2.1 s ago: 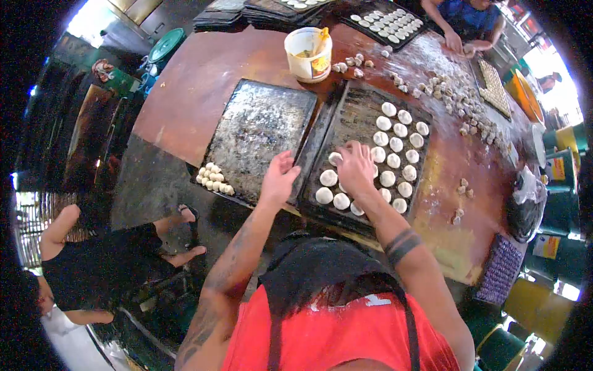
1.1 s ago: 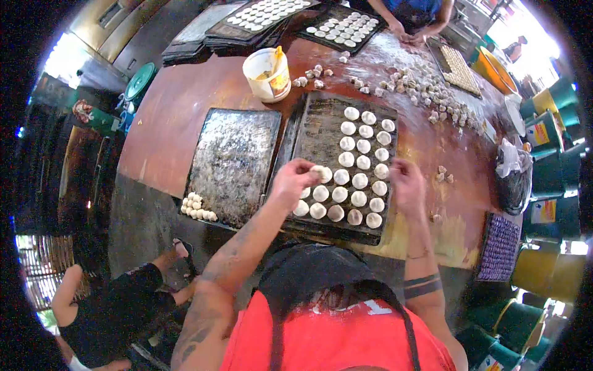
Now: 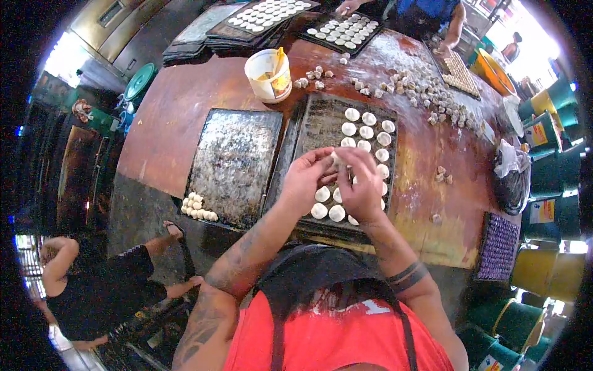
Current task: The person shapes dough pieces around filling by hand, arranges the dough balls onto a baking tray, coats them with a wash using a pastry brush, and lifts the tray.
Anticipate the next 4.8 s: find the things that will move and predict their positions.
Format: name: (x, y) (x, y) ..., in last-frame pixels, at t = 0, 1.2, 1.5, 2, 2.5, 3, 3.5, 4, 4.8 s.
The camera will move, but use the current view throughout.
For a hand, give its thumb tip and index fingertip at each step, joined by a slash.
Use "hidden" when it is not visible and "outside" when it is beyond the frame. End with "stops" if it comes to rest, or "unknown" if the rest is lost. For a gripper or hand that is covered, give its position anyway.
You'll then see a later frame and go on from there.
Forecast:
white dough ball: hidden hidden hidden (381, 188) (340, 175) (347, 158) (348, 170) (312, 153) (311, 154)
left hand: (330, 163)/(332, 152) (296, 201)/(290, 189) (232, 201)/(229, 199) (292, 178)/(290, 170) (336, 178)/(336, 166) (335, 166)/(334, 155) (344, 177)/(347, 172) (291, 191)/(282, 174) (205, 193)/(201, 190)
right hand: (338, 173)/(339, 156) (324, 162)/(328, 144) (387, 162)/(391, 153) (382, 191)/(386, 184) (342, 184)/(347, 162) (347, 165)/(348, 150) (333, 182)/(336, 163) (317, 153)/(317, 147) (437, 194)/(443, 187)

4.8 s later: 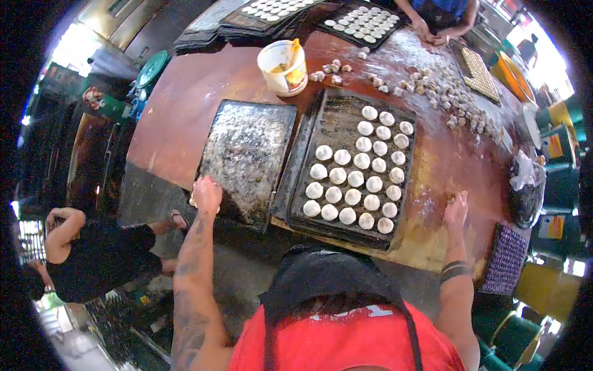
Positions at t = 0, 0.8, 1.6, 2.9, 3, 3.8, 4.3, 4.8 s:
white dough ball: hidden (359, 169) (365, 147) (344, 139) stops
white dough ball: hidden hidden hidden hidden hidden (355, 165) (368, 156) (361, 162)
left hand: (214, 185)/(210, 183) (354, 172)/(357, 164) (361, 152)/(361, 140) (296, 181)/(296, 175) (253, 176)/(253, 171) (353, 164)/(355, 159) (359, 160)/(359, 154) (363, 167)/(367, 158)
right hand: (450, 201)/(457, 194) (369, 177)/(368, 165) (369, 158)/(368, 140) (339, 153)/(345, 136) (380, 138)/(382, 126) (356, 175)/(357, 162) (368, 157)/(367, 152) (351, 175)/(351, 151)

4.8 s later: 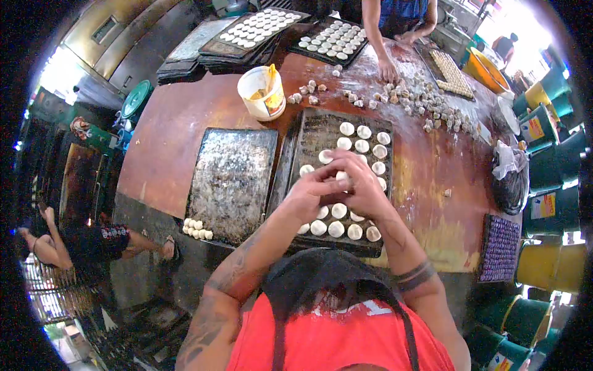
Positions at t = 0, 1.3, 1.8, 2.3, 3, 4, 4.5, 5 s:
white dough ball: (342, 176) (307, 157) stops
white dough ball: hidden hidden hidden hidden hidden (346, 160) (343, 169) (328, 141)
bunch of floured dough pieces: (363, 98) (363, 98) (402, 111) (409, 198) stops
left hand: (344, 180)/(348, 172) (288, 193)/(285, 186) (296, 189)/(294, 177) (300, 209)/(298, 200) (227, 205)/(224, 201) (337, 170)/(339, 160) (343, 168)/(347, 163) (322, 166)/(309, 140)
right hand: (333, 190)/(331, 167) (342, 100)/(339, 94) (403, 125)/(404, 118) (443, 185)/(450, 177) (393, 203)/(391, 204) (351, 166)/(355, 157) (330, 176)/(335, 161) (333, 141)/(335, 138)

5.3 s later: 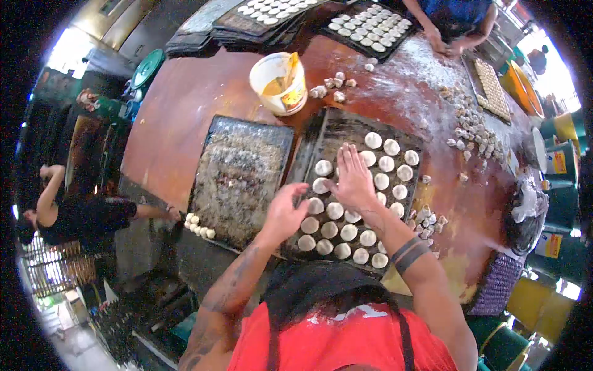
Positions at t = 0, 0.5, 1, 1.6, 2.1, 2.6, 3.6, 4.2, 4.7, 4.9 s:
white dough ball: hidden hidden (334, 212) (363, 206) (362, 211) (327, 159) (326, 148) stops
white dough ball: hidden hidden hidden hidden hidden hidden hidden (339, 214) (372, 208) (373, 199)
left hand: (308, 203)/(304, 186) (197, 222)/(193, 218) (331, 216)/(335, 204) (347, 211)/(349, 202) (362, 212)/(366, 198) (324, 187)/(315, 163) (202, 217)/(198, 214) (335, 207)/(337, 197) (365, 217)/(369, 197) (364, 207)/(364, 187)
right hand: (332, 174)/(344, 152) (428, 199)/(431, 191) (339, 224)/(340, 219) (363, 220)/(366, 208) (341, 219)/(352, 205) (332, 157)/(333, 153) (429, 217)/(432, 209) (341, 230)/(344, 218) (373, 214)/(373, 200) (380, 204)/(383, 196)

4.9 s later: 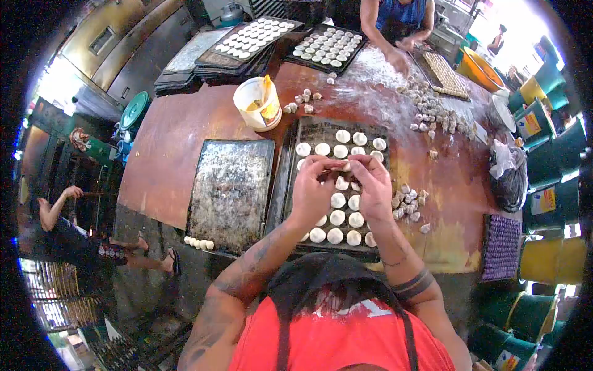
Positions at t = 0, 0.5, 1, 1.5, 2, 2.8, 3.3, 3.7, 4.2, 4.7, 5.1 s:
white dough ball: (346, 165) (344, 172) (330, 145) (325, 134) stops
white dough ball: hidden hidden hidden hidden hidden (362, 195) (342, 204) (345, 187) (343, 184) (312, 142) (310, 138)
left hand: (339, 172)/(335, 157) (345, 171)/(348, 166) (320, 172)/(307, 149) (299, 195)/(293, 179) (208, 235)/(206, 235) (318, 197)/(315, 188) (342, 202)/(343, 191) (344, 189)/(341, 181) (344, 181)/(347, 178) (310, 182)/(291, 164) (266, 220)/(262, 213)
right hand: (352, 167)/(353, 160) (334, 177)/(337, 163) (328, 144)/(330, 139) (329, 140)/(331, 129) (406, 193)/(407, 186) (359, 201)/(362, 192) (345, 209)/(348, 187) (351, 184)/(353, 173) (334, 191)/(333, 173) (317, 143)/(318, 138) (299, 157)/(304, 133)

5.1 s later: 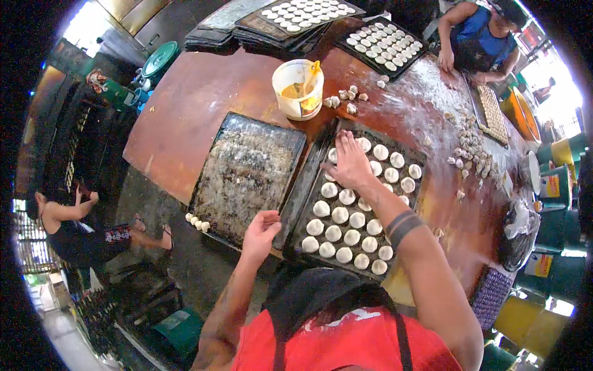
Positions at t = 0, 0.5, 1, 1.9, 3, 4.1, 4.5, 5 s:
dark baking tray of dough balls: (364, 197) (364, 197) (367, 201) (168, 151) (186, 108) stops
white dough ball: (322, 209) (322, 209) (325, 203) (144, 179) hidden hidden hidden hidden
white dough ball: (347, 197) (347, 197) (352, 191) (150, 149) hidden hidden hidden hidden
white dough ball: (329, 190) (329, 190) (332, 184) (137, 161) hidden hidden hidden hidden
white dough ball: (353, 178) (353, 178) (357, 173) (142, 136) hidden hidden hidden hidden
white dough ball: (331, 174) (331, 174) (336, 168) (129, 149) hidden hidden hidden hidden
white dough ball: (357, 161) (357, 161) (360, 158) (135, 126) hidden hidden hidden hidden
white dough ball: (334, 156) (334, 156) (339, 151) (123, 138) hidden hidden hidden hidden
white dough ball: (363, 145) (363, 145) (366, 143) (132, 114) hidden hidden hidden hidden
white dough ball: (348, 147) (346, 140) (348, 138) (119, 126) hidden hidden hidden hidden
small pale filling ball: hidden hidden hidden hidden (227, 205) (360, 235) (368, 229) (379, 231)
floured dough piece: hidden hidden hidden hidden hidden (432, 246) (404, 240) (382, 238)
left hand: (279, 224)/(276, 214) (299, 251)/(288, 233) (292, 238)/(297, 223) (159, 233)/(152, 212) (231, 208)/(230, 204) (363, 239)/(363, 230) (370, 233)/(370, 226) (377, 233)/(379, 224)
right hand: (329, 162)/(342, 137) (393, 254)/(398, 252) (412, 249)/(403, 251) (335, 213)/(316, 209) (384, 246)/(389, 240) (432, 245)/(436, 243) (400, 242)/(407, 235) (379, 242)/(384, 230)

